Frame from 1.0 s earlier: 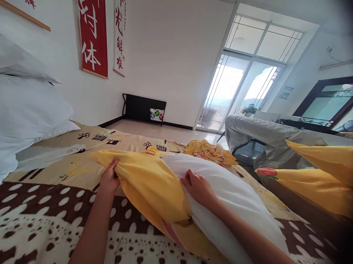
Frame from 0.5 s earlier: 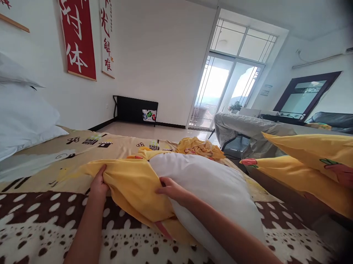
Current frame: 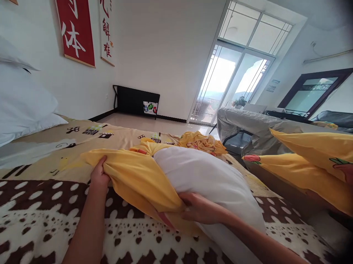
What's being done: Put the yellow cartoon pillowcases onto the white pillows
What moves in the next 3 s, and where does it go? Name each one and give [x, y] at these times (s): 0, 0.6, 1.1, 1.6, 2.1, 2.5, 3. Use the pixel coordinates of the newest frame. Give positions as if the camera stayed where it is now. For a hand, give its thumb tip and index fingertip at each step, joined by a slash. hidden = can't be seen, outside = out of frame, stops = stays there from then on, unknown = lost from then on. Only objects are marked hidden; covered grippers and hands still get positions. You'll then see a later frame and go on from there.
yellow cartoon pillowcase: [139, 180] [153, 183] [155, 180] [154, 176] [139, 182] [136, 183] [132, 183]
white pillow: [207, 187] [215, 185] [215, 185] [212, 186] [207, 191] stops
left hand: [108, 157]/[106, 155] [111, 156]/[111, 154] [119, 179]/[119, 179] [147, 177]/[148, 170] [136, 201]/[132, 213] [142, 193]/[138, 188] [138, 194]/[136, 189]
right hand: [186, 215]/[178, 207] [182, 179]/[194, 182] [176, 161]/[179, 168] [168, 171]/[163, 174] [158, 201]/[155, 202] [149, 203]/[142, 200] unknown

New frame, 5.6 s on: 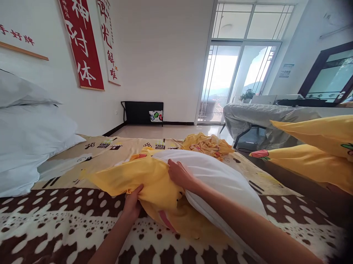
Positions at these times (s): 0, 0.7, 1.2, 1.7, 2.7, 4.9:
yellow cartoon pillowcase: [150, 183] [146, 191] [138, 196] [135, 161] [144, 179] [159, 180]
white pillow: [212, 187] [208, 196] [205, 199] [217, 181] [229, 197] [226, 197]
left hand: [143, 186]/[140, 181] [137, 200]/[134, 197] [133, 206]/[127, 216] [157, 167]/[156, 154] [194, 198]/[191, 199] unknown
right hand: [171, 168]/[169, 169] [176, 159]/[177, 158] [180, 157]/[182, 158] [193, 143]/[192, 143] [191, 148]/[178, 146] [201, 135]/[212, 144]

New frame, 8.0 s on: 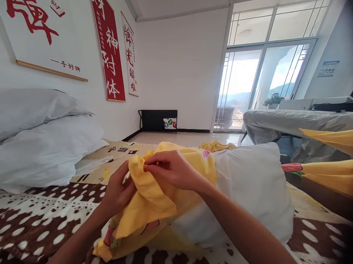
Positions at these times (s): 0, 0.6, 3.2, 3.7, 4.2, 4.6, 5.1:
yellow cartoon pillowcase: [157, 194] [161, 190] [157, 188] [155, 182] [159, 177] [154, 185] [152, 190]
white pillow: [232, 197] [234, 201] [232, 196] [227, 194] stops
left hand: [138, 177]/[143, 165] [117, 174]/[116, 174] unknown
right hand: [153, 161]/[146, 165] [172, 137]/[179, 144] [161, 148]/[150, 139] [177, 132]/[179, 136] [193, 135]/[195, 139] [141, 160]/[142, 159] [142, 162]/[139, 158]

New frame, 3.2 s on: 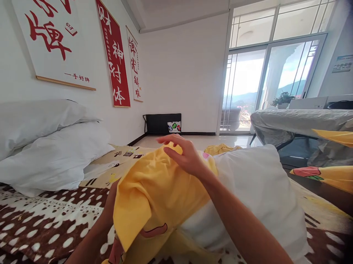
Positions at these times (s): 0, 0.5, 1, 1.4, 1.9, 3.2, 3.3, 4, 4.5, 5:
yellow cartoon pillowcase: [160, 192] [159, 186] [163, 182] [157, 190] [156, 195] [155, 196] [156, 196] [154, 192] [157, 186] [161, 187]
white pillow: [237, 202] [234, 200] [232, 197] [235, 196] [233, 198] [235, 197] [237, 198] [235, 199] [233, 200] [232, 198]
right hand: [164, 152]/[153, 144] [180, 136]/[182, 140] [196, 139]/[198, 143] [144, 165]/[146, 164] [146, 167]/[143, 162] [140, 169]/[141, 172] [142, 167]/[141, 170] [159, 143]/[167, 150] [164, 144]/[166, 147] [149, 144]/[147, 147]

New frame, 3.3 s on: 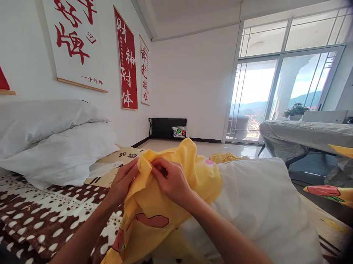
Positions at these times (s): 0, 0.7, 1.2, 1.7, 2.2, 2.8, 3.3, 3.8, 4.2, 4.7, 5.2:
yellow cartoon pillowcase: [163, 199] [160, 195] [163, 190] [167, 191] [168, 189] [171, 184] [173, 188] [181, 196] [179, 187] [195, 162] [190, 174]
white pillow: [245, 209] [243, 210] [242, 211] [240, 210] [239, 210] [245, 213] [246, 212] [251, 223] [247, 222] [255, 217] [272, 254]
left hand: [145, 167]/[145, 171] [132, 158]/[132, 158] [145, 145]/[143, 145] [146, 181]/[139, 167] [146, 193]/[142, 193] [141, 175]/[142, 178] [147, 198]/[150, 191] [160, 194]/[153, 198] [142, 194]/[153, 188] [178, 160]/[178, 162] [153, 179]/[154, 179]
right hand: [150, 170]/[148, 172] [167, 147]/[174, 155] [172, 149]/[173, 151] [157, 148]/[155, 150] [169, 146]/[160, 142] [179, 142]/[171, 136] [187, 140]/[175, 132] [192, 144]/[186, 144] [190, 137]/[184, 136] [195, 122]/[187, 121] [184, 127]/[180, 126]

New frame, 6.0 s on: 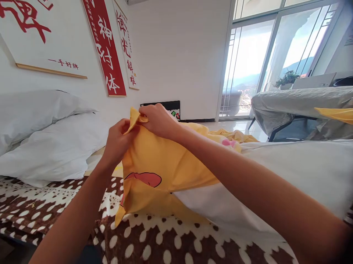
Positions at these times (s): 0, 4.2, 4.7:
yellow cartoon pillowcase: [165, 165] [145, 170] [147, 175]
white pillow: [251, 191] [205, 185] [210, 184]
left hand: [142, 130]/[139, 126] [178, 157]/[177, 154] [195, 159]/[192, 156]
right hand: [141, 121]/[144, 123] [186, 160]/[186, 156] [173, 176]/[171, 171]

